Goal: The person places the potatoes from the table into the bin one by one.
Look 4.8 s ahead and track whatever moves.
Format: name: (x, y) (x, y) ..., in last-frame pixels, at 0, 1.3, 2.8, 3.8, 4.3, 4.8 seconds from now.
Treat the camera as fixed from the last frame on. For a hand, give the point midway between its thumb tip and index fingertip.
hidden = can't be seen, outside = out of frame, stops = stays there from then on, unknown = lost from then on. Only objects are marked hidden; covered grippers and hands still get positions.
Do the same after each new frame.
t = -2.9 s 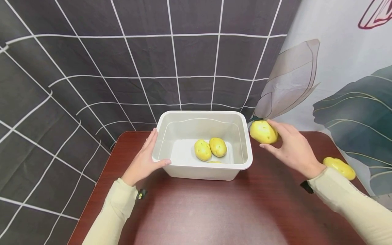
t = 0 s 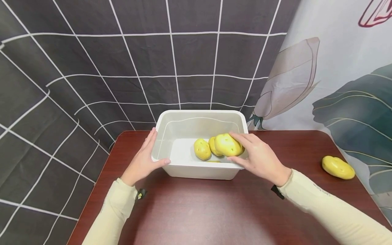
yellow potato: (228, 145) (227, 161) stops
right hand: (231, 147) (242, 145) (280, 143) (304, 147) (317, 150) (324, 155)

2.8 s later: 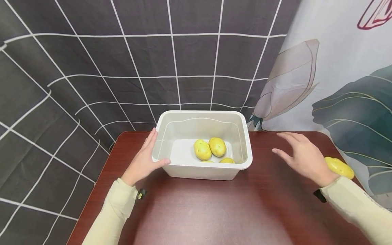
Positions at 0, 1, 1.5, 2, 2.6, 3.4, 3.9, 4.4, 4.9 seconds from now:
yellow oblong potato: (339, 167) (339, 167) (339, 167) (339, 167) (334, 165) (330, 165) (330, 165) (330, 166) (328, 162)
right hand: (280, 143) (304, 148) (316, 151) (323, 155) (335, 163) (337, 167) (340, 169) (340, 169) (337, 164)

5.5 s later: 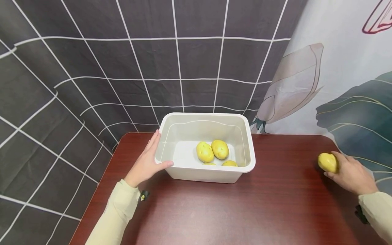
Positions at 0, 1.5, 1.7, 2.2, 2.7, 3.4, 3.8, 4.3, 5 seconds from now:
yellow oblong potato: (328, 163) (313, 155) (312, 154) (307, 153) (303, 150) (294, 147) (289, 146) (284, 146) (273, 143)
right hand: (336, 164) (316, 157) (314, 156) (309, 155) (305, 152) (297, 150) (292, 148) (286, 148) (275, 145)

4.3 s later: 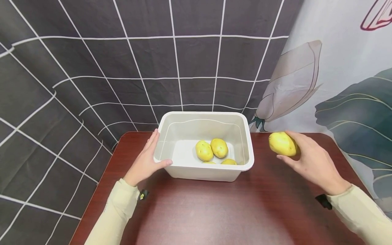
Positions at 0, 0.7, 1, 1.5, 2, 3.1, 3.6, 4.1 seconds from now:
yellow oblong potato: (283, 144) (272, 141) (265, 140) (256, 140) (246, 144) (233, 144) (230, 144) (228, 146)
right hand: (285, 146) (274, 143) (267, 141) (258, 141) (249, 145) (234, 146) stops

